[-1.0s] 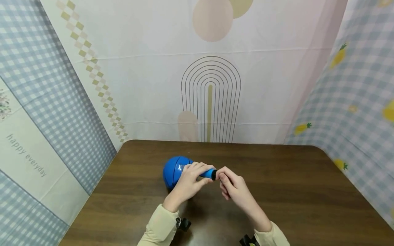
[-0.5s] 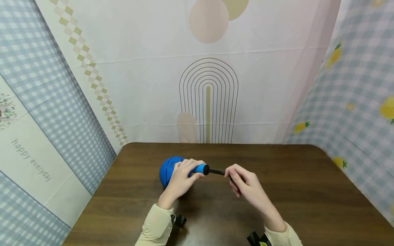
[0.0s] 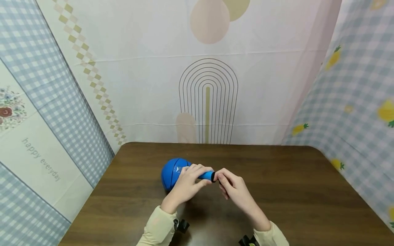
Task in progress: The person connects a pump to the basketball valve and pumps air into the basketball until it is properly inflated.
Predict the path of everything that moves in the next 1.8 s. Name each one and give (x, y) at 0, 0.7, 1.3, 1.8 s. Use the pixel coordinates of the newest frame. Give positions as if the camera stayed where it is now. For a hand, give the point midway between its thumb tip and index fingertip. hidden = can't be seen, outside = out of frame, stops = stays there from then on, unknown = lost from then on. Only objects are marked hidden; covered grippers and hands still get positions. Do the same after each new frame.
blue hand pump with black handle: (207, 176) (206, 174) (200, 170) (207, 173)
left hand: (215, 175) (213, 174) (208, 170) (217, 175)
right hand: (218, 177) (218, 176) (225, 173) (215, 171)

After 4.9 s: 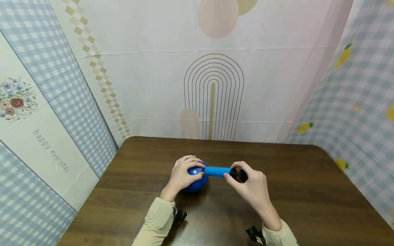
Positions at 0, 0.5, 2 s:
small blue basketball: (193, 176) hidden (182, 168)
blue hand pump with black handle: (223, 172) (225, 172) (238, 176)
right hand: (230, 172) (231, 172) (244, 174)

